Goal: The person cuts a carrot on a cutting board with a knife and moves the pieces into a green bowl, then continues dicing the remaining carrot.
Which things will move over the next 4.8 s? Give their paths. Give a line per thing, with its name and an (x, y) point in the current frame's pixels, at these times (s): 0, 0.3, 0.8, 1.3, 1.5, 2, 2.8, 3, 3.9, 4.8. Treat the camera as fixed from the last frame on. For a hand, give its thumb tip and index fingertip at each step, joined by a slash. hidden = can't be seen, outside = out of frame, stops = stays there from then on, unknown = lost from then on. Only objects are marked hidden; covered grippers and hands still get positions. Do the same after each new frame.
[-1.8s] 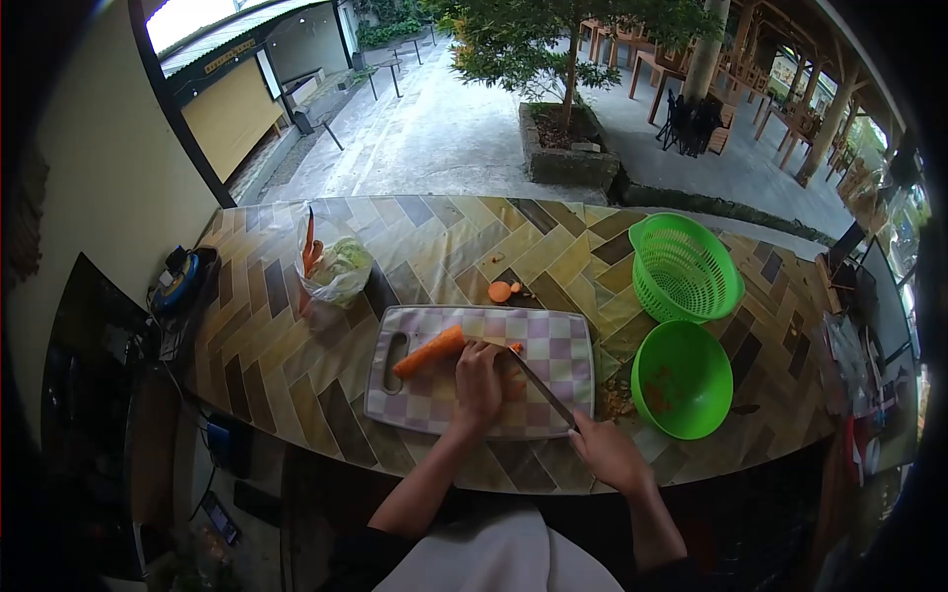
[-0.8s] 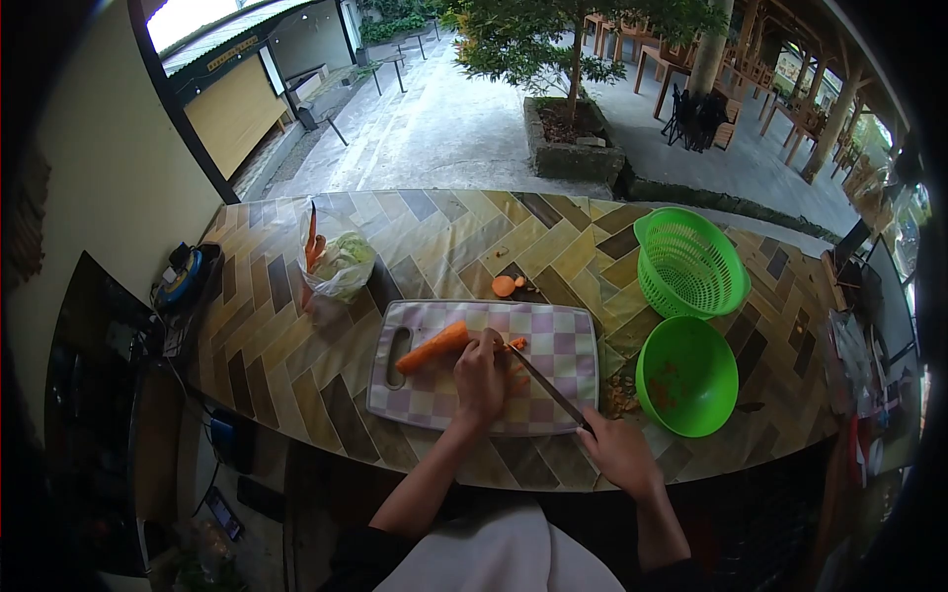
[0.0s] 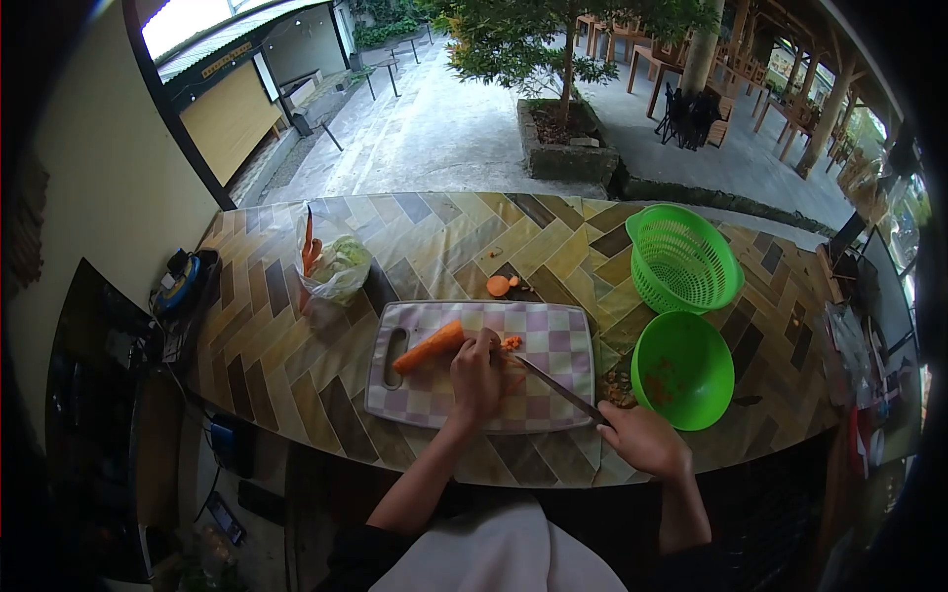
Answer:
kitchen knife: (572, 397) (579, 384) (560, 386) (561, 390) (571, 384) (680, 420) (696, 444) (700, 441) (587, 394) (578, 394)
small heap of diced carrot: (511, 343) (511, 343) (511, 343) (518, 341) (530, 336) (668, 349) hidden hidden hidden hidden
left hand: (499, 352)/(493, 344) (497, 351)/(495, 346) (495, 356)/(505, 335) (507, 345)/(513, 335) (519, 339)/(524, 328) (652, 348)/(663, 339) (679, 378)/(687, 364) (662, 368)/(675, 361) (508, 350)/(513, 343) (540, 331)/(544, 322)
right hand: (600, 429)/(607, 418) (597, 419)/(607, 417) (577, 405)/(587, 423) (578, 408)/(586, 426) (592, 409)/(600, 427) (692, 452)/(686, 473) (701, 477)/(704, 484) (705, 478)/(708, 483) (598, 416)/(596, 432) (596, 420)/(592, 437)

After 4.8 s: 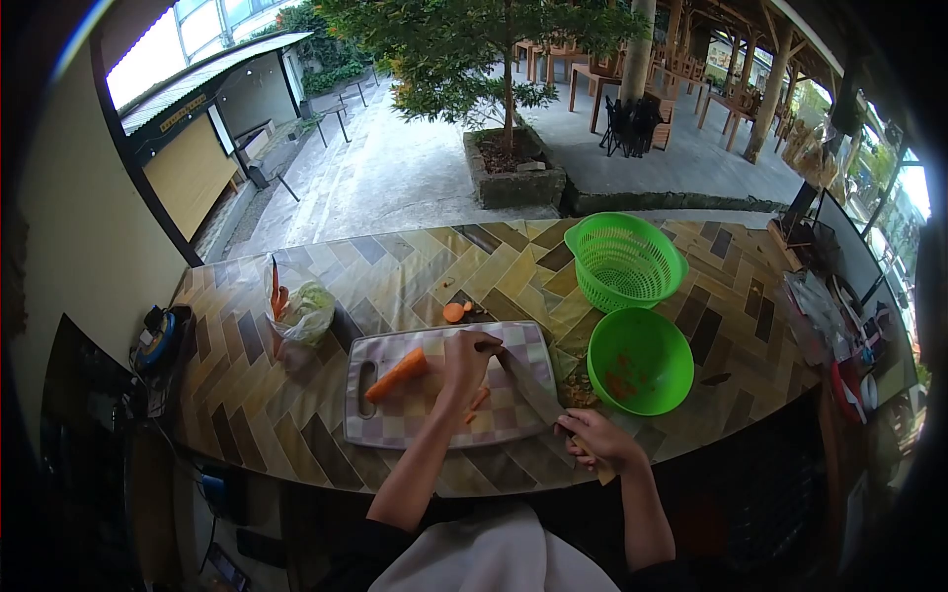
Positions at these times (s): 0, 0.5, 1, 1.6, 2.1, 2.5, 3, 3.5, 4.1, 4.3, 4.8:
kitchen knife: (539, 398) (653, 406) (657, 411) (596, 408) (543, 417) (538, 421) (536, 420) (539, 422) (539, 427) stops
left hand: (497, 347)/(499, 338) (614, 345)/(619, 331) (612, 346)/(610, 332) (512, 357)/(508, 351) (457, 404)/(453, 393) (445, 404)/(449, 395) (450, 396)/(451, 385) (453, 391)/(457, 389) (453, 396)/(457, 389) (468, 392)/(470, 385) (465, 392)/(469, 385)
right hand: (560, 420)/(560, 436) (666, 442)/(663, 456) (671, 448)/(677, 447) (620, 452)/(628, 451) (574, 453)/(581, 451) (572, 457)/(578, 455) (570, 456)/(574, 452) (575, 459)/(579, 457) stops

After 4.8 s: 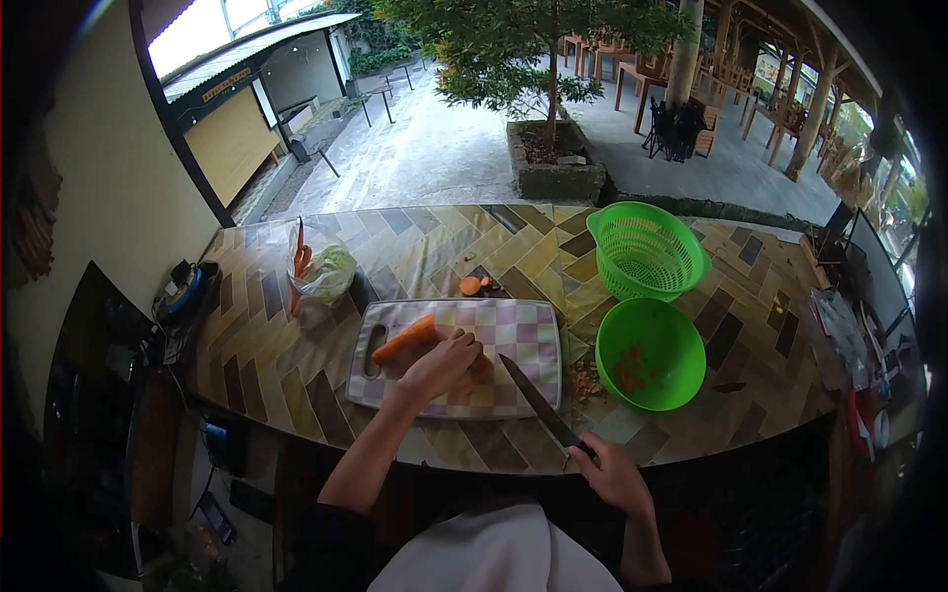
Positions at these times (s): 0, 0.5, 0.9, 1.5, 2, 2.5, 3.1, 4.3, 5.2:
kitchen knife: (542, 408) (541, 406) (546, 406) (535, 401) (539, 408) (539, 411) (538, 410) (518, 398) (508, 384)
left hand: (470, 364)/(475, 357) (481, 353)/(484, 350) (480, 356)/(485, 359) (474, 354)/(470, 349) (475, 378)/(472, 371) (472, 366)/(466, 361) (472, 384)/(471, 377) (464, 365)/(476, 353) (465, 364)/(477, 350)
right hand: (571, 449)/(577, 449) (570, 446)/(576, 447) (572, 447)/(577, 445) (562, 444)/(566, 430) (566, 451)/(571, 437) (564, 455)/(568, 444) (564, 454)/(569, 443) (538, 439)/(544, 426) (522, 417)/(528, 403)

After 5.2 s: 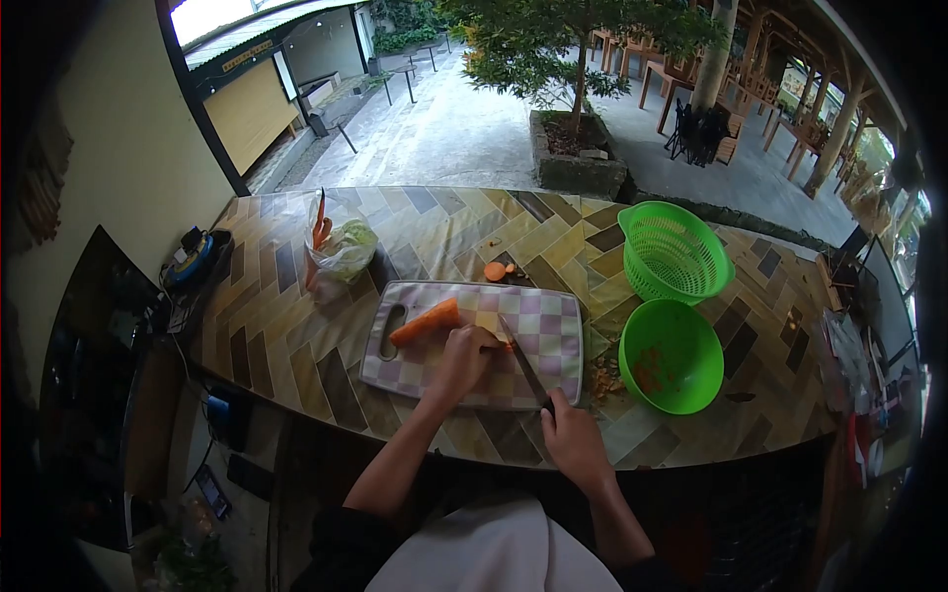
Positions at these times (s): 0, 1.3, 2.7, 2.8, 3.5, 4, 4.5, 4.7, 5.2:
right hand: (544, 410)/(549, 397) (542, 416)/(550, 405) (539, 427)/(550, 416) (540, 429)/(551, 416) (554, 435)/(565, 431) (543, 431)/(555, 425) (543, 434)/(554, 427) (541, 438)/(553, 430) (549, 434)/(562, 432)

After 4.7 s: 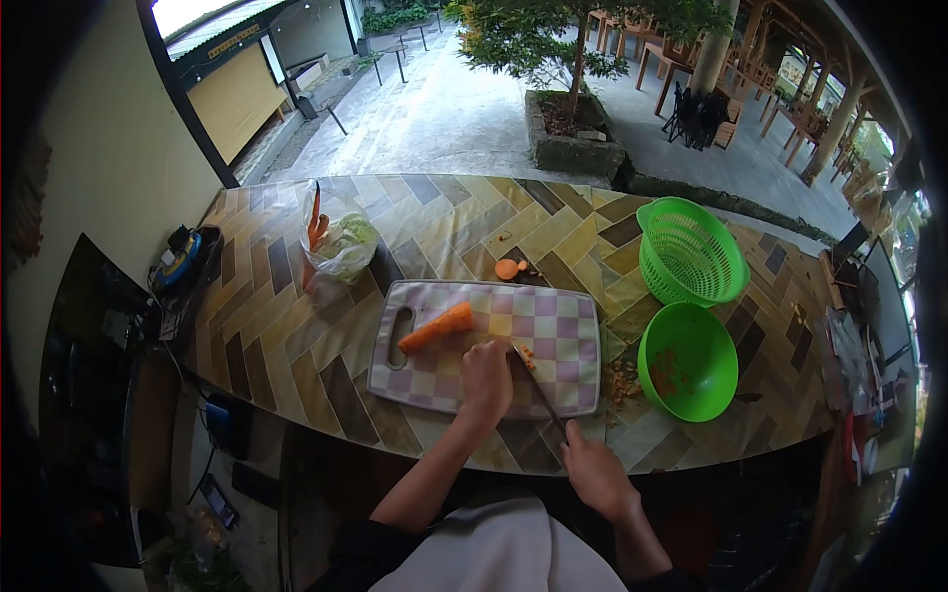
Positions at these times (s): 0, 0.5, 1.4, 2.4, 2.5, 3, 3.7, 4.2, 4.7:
kitchen knife: (544, 398) (554, 402) (541, 398) (542, 404) (543, 405) (544, 404) (542, 407) (562, 404) (564, 412)
left hand: (500, 356)/(508, 351) (499, 357)/(506, 349) (496, 363)/(501, 352) (496, 365)/(504, 349) (497, 367)/(505, 351) (497, 364)/(503, 354) (487, 367)/(497, 356) (496, 365)/(496, 355) (523, 357)/(512, 342)
right hand: (562, 448)/(574, 439) (572, 446)/(584, 442) (560, 448)/(571, 440) (559, 446)/(573, 443) (559, 446)/(574, 443) (562, 445)/(576, 441) (564, 461)/(573, 445) (583, 450)/(595, 439) (586, 458)/(598, 441)

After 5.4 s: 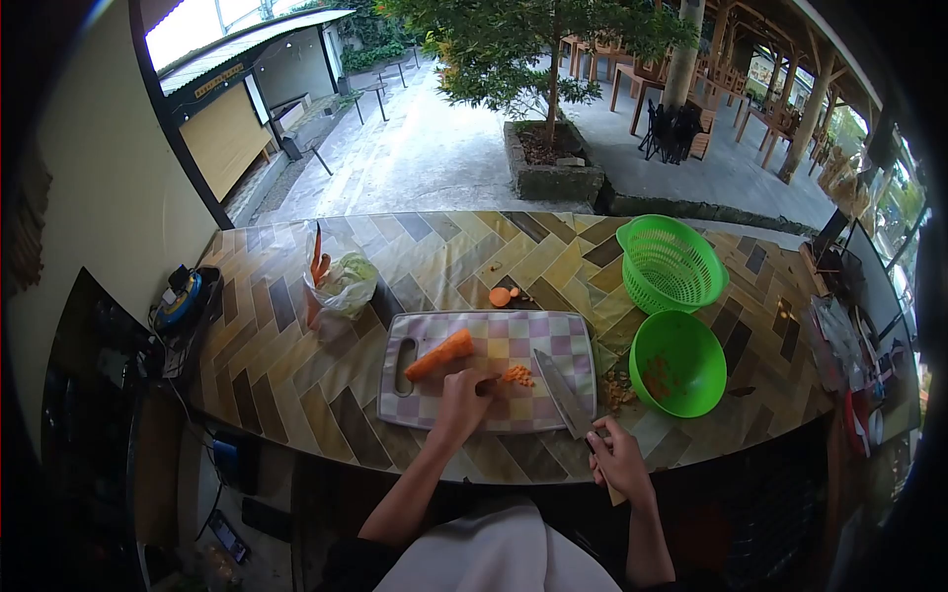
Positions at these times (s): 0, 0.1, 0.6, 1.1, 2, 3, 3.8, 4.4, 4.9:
kitchen knife: (569, 406) (565, 405) (544, 415) (556, 412) (701, 404) (700, 408) (686, 401) (564, 406) (548, 413)
small heap of diced carrot: (517, 376) (517, 376) (508, 375) (523, 366) (656, 379) stops
left hand: (490, 391)/(496, 373) (491, 389)/(497, 373) (503, 379)/(506, 367) (523, 372)/(523, 360) (665, 348)/(664, 339) (664, 355)/(674, 345) (641, 350)/(649, 336) (502, 395)/(497, 370) (507, 382)/(506, 370)
right hand: (589, 434)/(590, 433) (584, 436)/(587, 433) (561, 439)/(560, 441) (577, 439)/(573, 444) (708, 443)/(717, 439) (708, 448)/(708, 450) (697, 446)/(694, 449) (592, 428)/(593, 432) (570, 435)/(570, 436)

